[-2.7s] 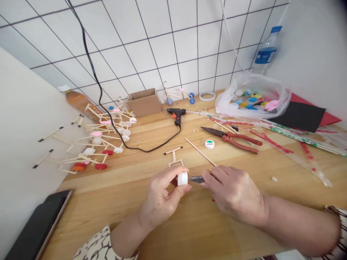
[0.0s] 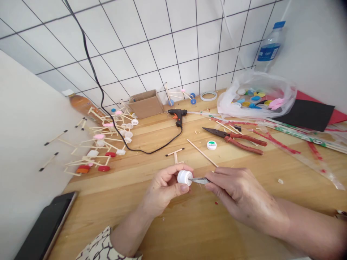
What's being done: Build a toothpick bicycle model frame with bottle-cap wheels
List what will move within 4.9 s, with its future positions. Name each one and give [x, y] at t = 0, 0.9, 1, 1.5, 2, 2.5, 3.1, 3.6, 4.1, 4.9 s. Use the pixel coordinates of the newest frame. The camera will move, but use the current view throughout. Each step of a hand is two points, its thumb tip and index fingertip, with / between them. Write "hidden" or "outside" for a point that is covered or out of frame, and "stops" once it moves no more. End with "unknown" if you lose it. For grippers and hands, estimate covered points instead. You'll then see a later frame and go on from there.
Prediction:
white bottle-cap wheel: [185, 178] [184, 181] [184, 181] [184, 181] [184, 180] [183, 180] [185, 177] [188, 182] [188, 186] [188, 181]
grey metal thread snips: [203, 181] [205, 185] [203, 184] [200, 185] [201, 183] [200, 182] [204, 178] [203, 184] [201, 188] [203, 184]
left hand: [191, 188]/[193, 174] [190, 187]/[192, 176] [190, 187]/[192, 176] [188, 187]/[191, 175] [189, 185]/[191, 174] [189, 185]/[190, 174] [191, 185]/[193, 172] [194, 190]/[196, 178] [194, 192]/[199, 178] [195, 189]/[196, 177]
right hand: [209, 184]/[214, 194] [207, 186]/[219, 205] [210, 185]/[212, 195] [204, 185]/[214, 205] [207, 184]/[214, 202] [207, 185]/[210, 193] [210, 180]/[214, 189] [209, 186]/[214, 197] [205, 191]/[211, 205] [209, 189]/[212, 196]

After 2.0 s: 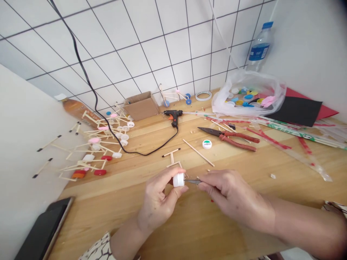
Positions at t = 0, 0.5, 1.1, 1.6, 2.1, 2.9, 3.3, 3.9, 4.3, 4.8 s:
white bottle-cap wheel: [179, 180] [178, 180] [180, 176] [183, 182] [183, 185] [183, 181] [182, 184] [172, 174] [169, 176] [172, 178]
grey metal thread snips: [196, 181] [196, 181] [198, 176] [199, 182] [196, 187] [198, 182] [195, 185] [227, 149] [228, 147] [241, 155]
left hand: [184, 185]/[186, 174] [184, 185]/[185, 174] [186, 184]/[188, 171] [189, 189]/[191, 177] [189, 191]/[193, 177] [190, 187]/[191, 176] [185, 187]/[191, 175] [176, 186]/[181, 167] [175, 187]/[181, 171] [179, 189]/[183, 171]
right hand: [201, 183]/[209, 199] [202, 183]/[205, 191] [204, 178]/[209, 187] [203, 184]/[209, 194] [200, 189]/[206, 202] [203, 187]/[207, 193] [199, 185]/[206, 203] [230, 151]/[232, 152] [241, 152]/[235, 151] [206, 183]/[209, 188]

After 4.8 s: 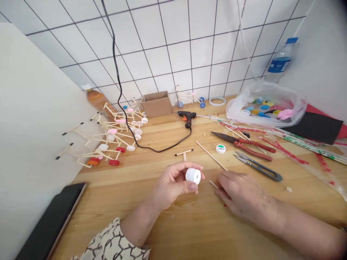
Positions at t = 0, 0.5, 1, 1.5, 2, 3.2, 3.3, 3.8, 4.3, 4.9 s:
white bottle-cap wheel: [193, 176] [197, 179] [201, 184] [208, 188] [210, 190] [206, 187] [207, 187] [208, 187] [203, 182] [206, 184]
left hand: [201, 188]/[203, 171] [207, 191]/[205, 175] [211, 199]/[210, 180] [217, 199]/[216, 183] [217, 201]/[212, 190] [213, 194]/[211, 197] [213, 194]/[212, 196] [215, 196]/[217, 192] [210, 188]/[215, 179] [211, 191]/[214, 173]
right hand: [219, 187]/[221, 192] [220, 185]/[218, 192] [220, 189]/[216, 195] [216, 185]/[212, 192] [214, 190]/[215, 192] [213, 189]/[211, 187] [213, 188]/[212, 188] [210, 186]/[214, 189] [213, 187]/[204, 177] [213, 189]/[204, 180]

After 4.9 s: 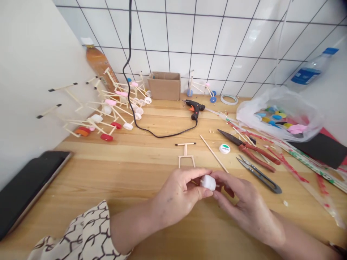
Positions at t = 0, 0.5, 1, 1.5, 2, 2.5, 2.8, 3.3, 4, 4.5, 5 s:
white bottle-cap wheel: [208, 183] [207, 179] [210, 177] [202, 166] [197, 161] [199, 162] [199, 164] [200, 164] [202, 166] stops
short wooden axle stick: hidden [217, 182] [218, 181] hidden hidden hidden [208, 167] [209, 168] [210, 169] hidden hidden
left hand: [214, 192]/[219, 173] [211, 185]/[219, 176] [210, 182]/[215, 170] [203, 171]/[206, 161] [197, 166]/[204, 159] [199, 169]/[204, 158] [199, 171]/[203, 159] [199, 170]/[204, 158] [201, 172]/[204, 161] [199, 172]/[204, 160] [199, 174]/[206, 162]
right hand: [215, 190]/[208, 179] [212, 188]/[205, 175] [212, 185]/[210, 179] [205, 169]/[204, 168] [200, 164]/[199, 162] [205, 162]/[201, 160] [202, 173]/[200, 164] [204, 166]/[202, 163] [205, 172]/[205, 169] [203, 168]/[203, 167] [204, 171]/[204, 168]

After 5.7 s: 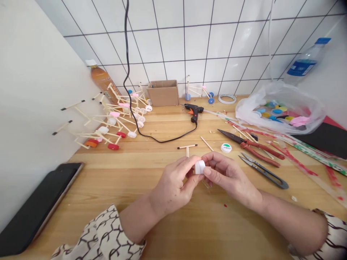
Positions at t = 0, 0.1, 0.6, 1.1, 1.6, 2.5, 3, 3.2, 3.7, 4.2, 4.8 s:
left hand: [201, 174]/[206, 164] [201, 174]/[207, 164] [202, 176]/[209, 165] [203, 177]/[208, 168] [202, 177]/[205, 167] [205, 178]/[202, 158] [201, 173]/[203, 163] [204, 176]/[204, 167] [204, 178]/[205, 170] [204, 176]/[205, 168] [205, 177]/[206, 162]
right hand: [203, 169]/[201, 167] [202, 170]/[201, 167] [201, 173]/[203, 170] [202, 170]/[202, 170] [206, 171]/[206, 177] [203, 163]/[205, 171] [205, 167]/[202, 163] [202, 171]/[203, 169] [201, 175]/[203, 170] [202, 168]/[202, 166] [203, 166]/[202, 165]

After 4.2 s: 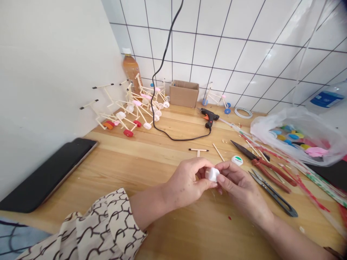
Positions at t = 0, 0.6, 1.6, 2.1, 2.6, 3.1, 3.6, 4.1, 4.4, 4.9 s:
short wooden axle stick: hidden hidden hidden hidden [207, 172] [214, 172] [221, 173] stops
left hand: [217, 183]/[219, 175] [218, 185]/[221, 169] [216, 185]/[220, 176] [216, 178]/[216, 165] [217, 185]/[219, 172] [218, 181]/[216, 164] [210, 168]/[210, 170] [209, 173]/[211, 179] [210, 173]/[209, 177] [211, 168]/[208, 171]
right hand: [217, 175]/[215, 173] [218, 173]/[216, 172] [218, 177]/[219, 176] [220, 173]/[216, 174] [217, 176]/[220, 185] [219, 175]/[218, 180] [221, 175]/[218, 179] [222, 177]/[218, 184] [222, 178]/[218, 184] [216, 181]/[216, 166]

